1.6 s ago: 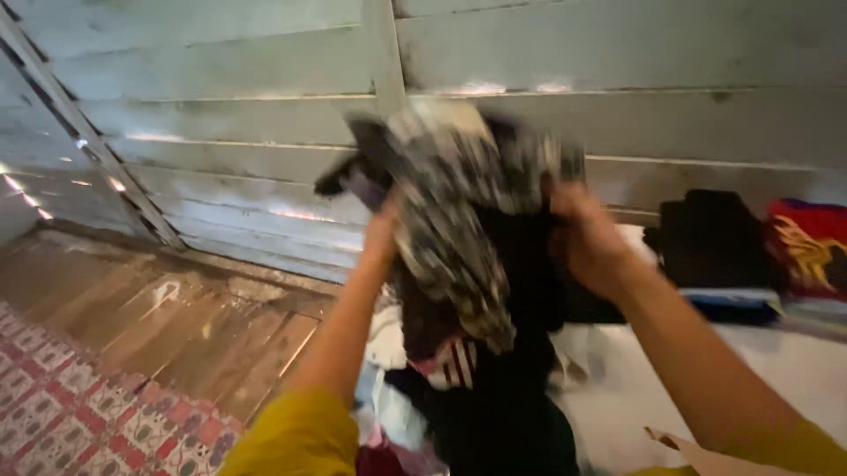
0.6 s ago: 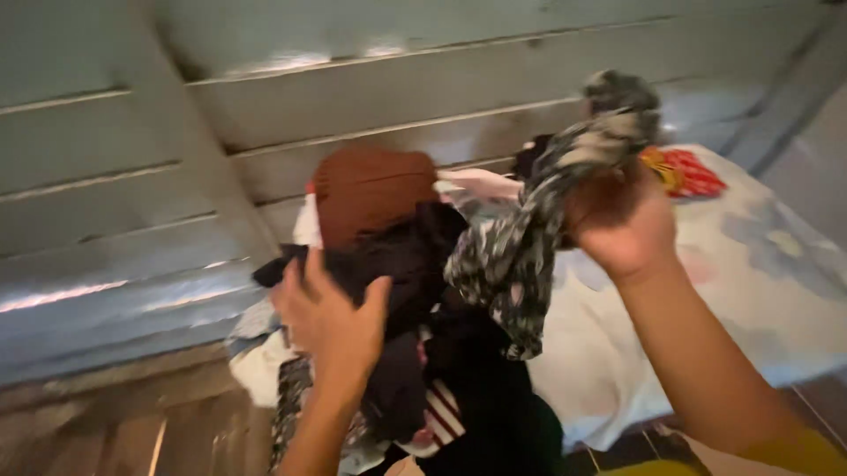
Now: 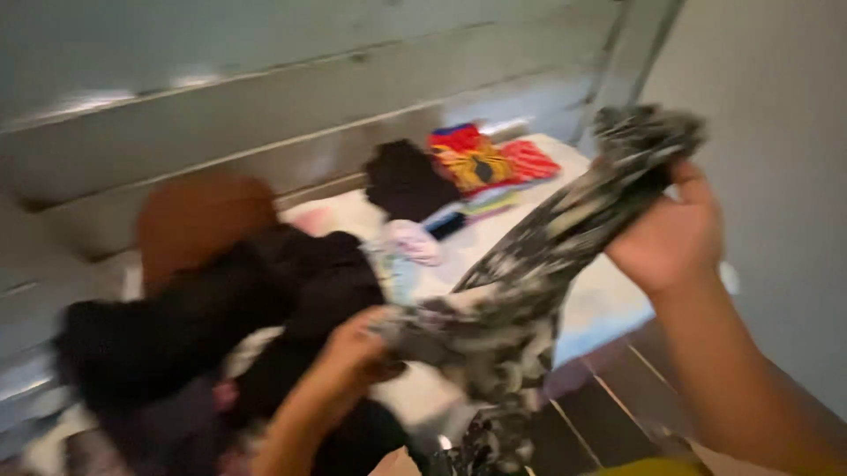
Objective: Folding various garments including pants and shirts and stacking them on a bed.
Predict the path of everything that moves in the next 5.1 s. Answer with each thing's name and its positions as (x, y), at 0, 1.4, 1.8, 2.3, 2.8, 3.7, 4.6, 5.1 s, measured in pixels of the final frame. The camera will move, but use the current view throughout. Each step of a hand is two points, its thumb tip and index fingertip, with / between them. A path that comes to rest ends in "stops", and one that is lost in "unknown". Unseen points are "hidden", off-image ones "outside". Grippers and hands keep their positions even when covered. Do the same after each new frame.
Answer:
black patterned pants: (529, 291) (598, 154) (637, 138) (666, 153) (646, 147) (557, 284) (538, 275) (532, 290)
left hand: (399, 334)/(413, 327) (538, 122)/(547, 112) (565, 121)/(573, 104) (641, 93)/(612, 103) (668, 33)/(668, 51) (478, 296)/(473, 302) (449, 319)/(423, 320) (445, 357)/(422, 373)
right hand: (665, 153)/(623, 138) (601, 107)/(577, 124) (647, 71)/(637, 78) (635, 69)/(627, 80) (612, 197)/(591, 208) (629, 271)/(626, 268) (632, 247)/(630, 248) (621, 247)/(615, 247)

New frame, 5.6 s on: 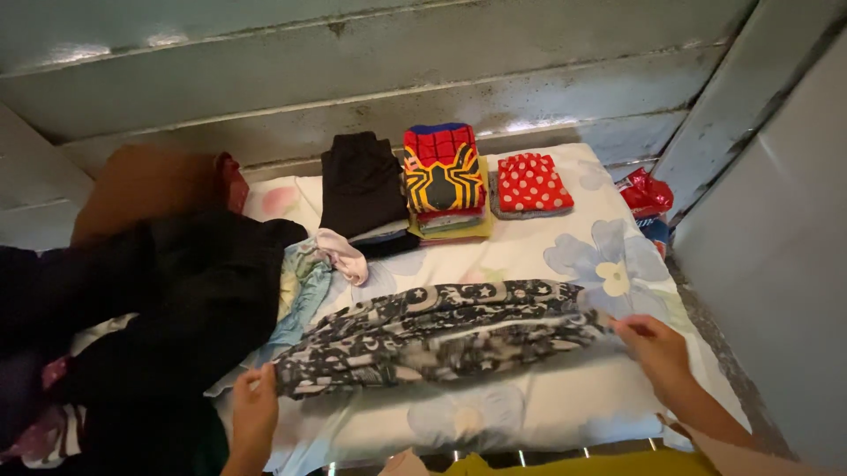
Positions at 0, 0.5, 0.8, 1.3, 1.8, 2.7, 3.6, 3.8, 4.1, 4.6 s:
black patterned pants: (430, 341) (437, 356) (435, 353) (431, 331) (436, 323) (449, 311) (455, 309) (454, 300) stops
left hand: (272, 370)/(271, 373) (325, 338)/(315, 347) (328, 318)/(315, 327) (319, 281)/(313, 283) (369, 316)/(359, 299) (358, 371)/(361, 345) (338, 326)/(339, 332) (335, 305)/(331, 309) (340, 297)/(327, 302) (346, 322)/(326, 337)
right hand: (614, 329)/(614, 327) (581, 306)/(590, 321) (576, 298)/(589, 308) (588, 265)/(600, 274) (589, 349)/(597, 349) (584, 349)/(575, 330) (591, 256)/(587, 257) (582, 242)/(582, 238) (576, 250)/(582, 249) (574, 265)/(579, 262)

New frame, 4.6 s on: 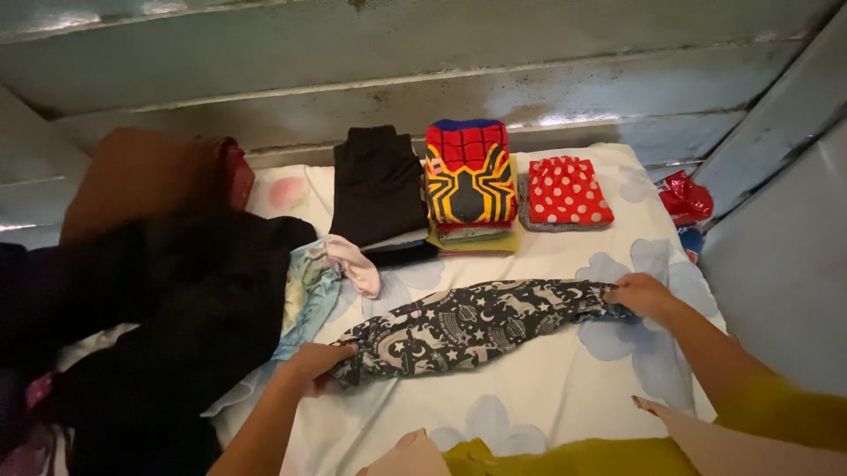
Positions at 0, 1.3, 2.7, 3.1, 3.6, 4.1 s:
black patterned pants: (470, 327) (471, 373) (451, 383) (469, 373) (465, 378) (469, 386)
left hand: (350, 346)/(328, 359) (371, 437)/(378, 406) (390, 421)/(392, 406) (397, 408)/(397, 367) (544, 428)/(545, 385) (591, 344)/(575, 345)
right hand: (605, 296)/(611, 291) (566, 364)/(562, 354) (489, 393)/(485, 372) (585, 380)/(581, 345) (566, 359)/(575, 327) (588, 353)/(607, 339)

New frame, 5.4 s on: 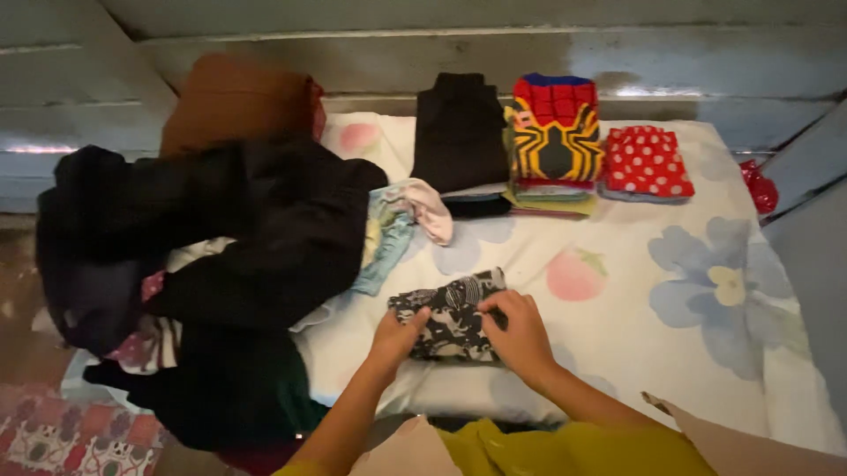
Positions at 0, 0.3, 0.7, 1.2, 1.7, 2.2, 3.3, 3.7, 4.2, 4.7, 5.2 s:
black patterned pants: (454, 317) (443, 320) (433, 321) (447, 317) (444, 322) (425, 302) (468, 187) (439, 137) (437, 131) (444, 131) (444, 131)
small pink shorts: (426, 209) (426, 209) (426, 209) (426, 209) (426, 209) (426, 209) (426, 209) (426, 209) (426, 209) (403, 196) (433, 191)
left hand: (428, 307)/(426, 307) (417, 309)/(398, 306) (426, 327)/(417, 289) (424, 329)/(416, 288) (423, 329)/(410, 289) (380, 270)/(420, 276) (438, 143)/(445, 160) (425, 83)/(422, 95) (434, 105)/(419, 68) (396, 180)/(392, 162) (403, 203)/(400, 188)
right hand: (485, 319)/(484, 310) (473, 315)/(476, 300) (444, 307)/(444, 281) (420, 324)/(423, 285) (463, 301)/(496, 293) (413, 272)/(427, 263) (488, 155)/(475, 164) (452, 111)/(458, 107) (440, 100)/(453, 56) (409, 183)/(410, 155) (455, 157)/(450, 159)

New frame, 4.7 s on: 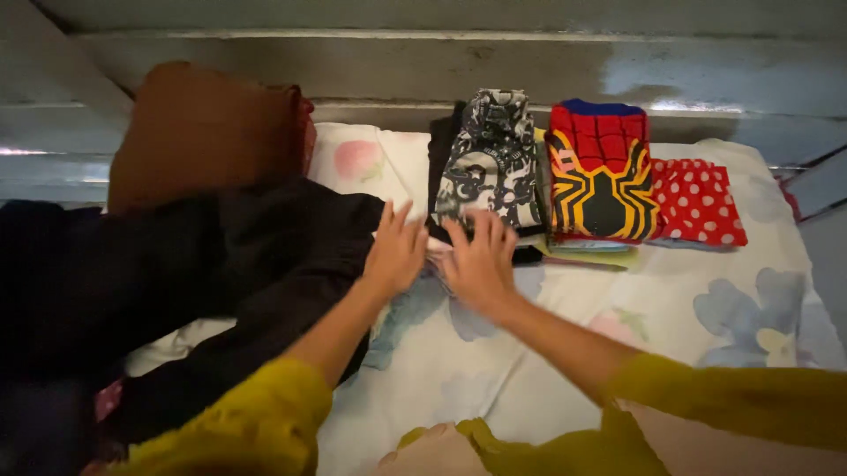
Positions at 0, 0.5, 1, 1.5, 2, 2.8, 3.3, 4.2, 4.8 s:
small pink shorts: (435, 254) (483, 267) (600, 271) (565, 348) (564, 342) (670, 340) (637, 334) (578, 350) (597, 352)
left hand: (427, 232)/(422, 209) (450, 294)/(443, 270) (546, 309)/(533, 303) (522, 322)/(501, 312) (557, 377)/(549, 380) (780, 316)/(728, 266) (644, 291)/(612, 285) (550, 380)/(515, 353) (598, 383)/(573, 339)
right hand: (448, 248)/(452, 215) (520, 240)/(513, 240) (748, 275)/(737, 267) (672, 332)/(685, 322) (639, 398)/(647, 402) (831, 269)/(786, 241) (750, 404)/(689, 382) (641, 388)/(655, 398) (645, 364)/(654, 324)

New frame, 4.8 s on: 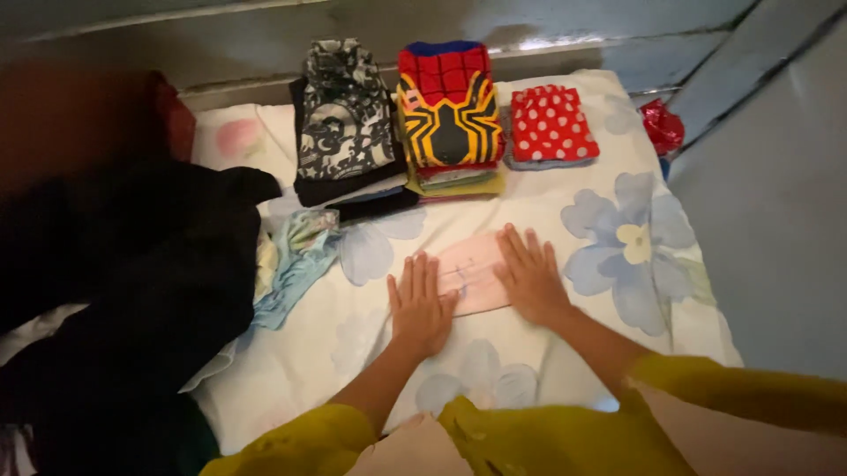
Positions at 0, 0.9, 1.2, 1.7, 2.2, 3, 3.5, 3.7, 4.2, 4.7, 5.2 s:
small pink shorts: (471, 274) (475, 287) (469, 289) (476, 285) (474, 286) (441, 258) (396, 285) (366, 195) (410, 143) (575, 179) (554, 123)
left hand: (454, 293)/(431, 259) (417, 337)/(444, 306) (433, 336)/(434, 309) (430, 324)/(432, 320) (445, 310)/(441, 298) (364, 241)/(418, 263) (369, 259)/(397, 253) (343, 190)/(368, 186) (386, 126)/(407, 125) (560, 184)/(572, 167) (535, 134)/(519, 121)
right hand: (496, 271)/(500, 234) (553, 314)/(527, 289) (517, 307)/(510, 292) (519, 299)/(511, 289) (491, 281)/(489, 247) (395, 334)/(408, 311) (414, 215)/(394, 220) (374, 133)/(361, 139) (413, 75)/(396, 85) (577, 122)/(569, 129) (538, 97)/(558, 60)

